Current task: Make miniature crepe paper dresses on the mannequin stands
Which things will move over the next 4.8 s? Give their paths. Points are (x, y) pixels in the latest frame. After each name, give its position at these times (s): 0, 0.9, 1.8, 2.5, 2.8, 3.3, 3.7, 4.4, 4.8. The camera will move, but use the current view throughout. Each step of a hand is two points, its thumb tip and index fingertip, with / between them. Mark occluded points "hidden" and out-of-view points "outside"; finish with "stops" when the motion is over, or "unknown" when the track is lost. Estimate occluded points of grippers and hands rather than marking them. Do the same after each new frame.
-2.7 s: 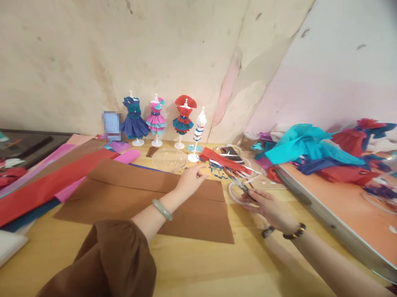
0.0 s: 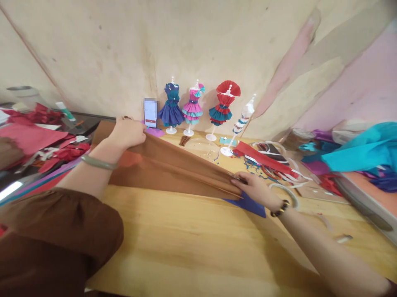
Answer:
small black thread snips: (240, 179) (238, 168) (249, 203) (246, 222) (243, 222) stops
left hand: (140, 133)/(140, 135) (193, 199)/(199, 183) (224, 198)/(222, 199) (224, 198)/(224, 196) (225, 198)/(227, 197) (223, 197)/(229, 196) stops
right hand: (232, 180)/(236, 186) (234, 170)/(233, 171) (250, 202)/(251, 205) (245, 225)/(250, 225) stops

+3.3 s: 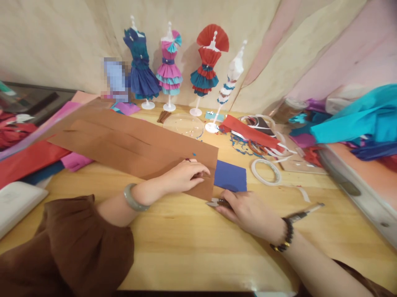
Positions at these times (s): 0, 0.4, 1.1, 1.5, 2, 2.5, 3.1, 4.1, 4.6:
small black thread snips: (219, 202) (218, 202) (219, 203) (219, 202) (217, 202) (215, 201) (212, 201) stops
right hand: (217, 206)/(225, 203) (217, 206)/(224, 204) (218, 206)/(225, 204) (219, 205)/(225, 205) (215, 206)/(221, 203) (213, 204)/(219, 203) (209, 204)/(216, 202) stops

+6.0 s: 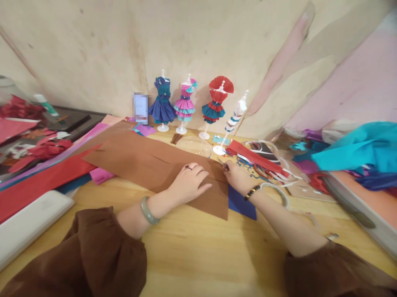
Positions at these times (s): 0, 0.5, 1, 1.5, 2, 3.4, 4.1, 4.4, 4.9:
small black thread snips: (225, 167) (216, 165) (245, 159) (245, 192) (248, 207) (236, 209) stops
left hand: (210, 187)/(208, 177) (207, 188)/(203, 183) (210, 188)/(207, 182) (212, 188)/(212, 190) stops
right hand: (227, 172)/(224, 169) (212, 168)/(213, 169) (247, 164)/(251, 165) (244, 195)/(242, 191) (246, 210)/(244, 206) (232, 212)/(242, 207) (233, 211)/(242, 209) stops

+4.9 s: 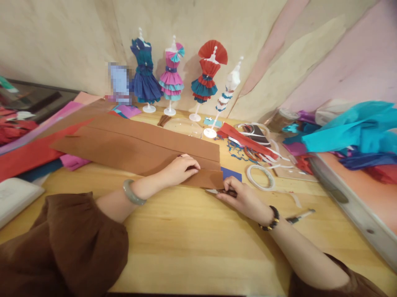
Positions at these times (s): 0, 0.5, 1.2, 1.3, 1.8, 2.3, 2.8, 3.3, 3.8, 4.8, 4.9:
right hand: (219, 193)/(227, 193) (218, 193)/(226, 192) (219, 192)/(227, 193) (219, 192)/(227, 193) (216, 192)/(226, 192) (217, 193)/(226, 193) (212, 193)/(221, 192) stops

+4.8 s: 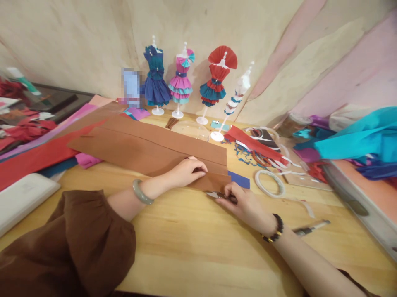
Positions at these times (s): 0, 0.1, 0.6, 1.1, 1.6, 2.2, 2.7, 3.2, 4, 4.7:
small black thread snips: (221, 196) (223, 196) (237, 207) (237, 192) (235, 184) (232, 187) (211, 193) stops
right hand: (219, 197)/(226, 198) (221, 197)/(227, 198) (236, 210)/(230, 207) (234, 192)/(228, 189) (229, 187)/(226, 189) (218, 192)/(215, 190) (211, 198)/(207, 192) (213, 196)/(208, 191) (213, 196)/(209, 189) (214, 195)/(210, 187)

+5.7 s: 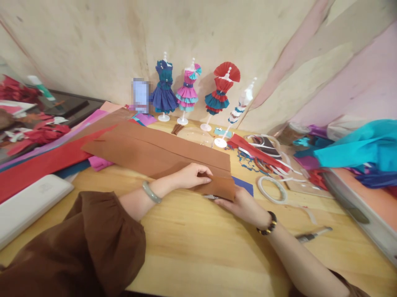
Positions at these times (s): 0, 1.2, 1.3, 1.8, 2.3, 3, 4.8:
large brown crepe paper sheet: (158, 154) (160, 155) (159, 155) (160, 155) (161, 155) (161, 155) (166, 164)
small black thread snips: (214, 197) (213, 196) (213, 196) (212, 197) (213, 197) (212, 196) (229, 195)
left hand: (209, 182)/(212, 180) (210, 182)/(212, 182) (210, 181)/(212, 182) (211, 182)/(213, 181) (210, 182)/(212, 181) (210, 182)/(212, 181) (208, 178)/(202, 172)
right hand: (217, 199)/(211, 190) (214, 197)/(209, 190) (215, 197)/(209, 190) (213, 198)/(208, 190) (211, 199)/(205, 191) (211, 198)/(205, 192) (223, 201)/(219, 192)

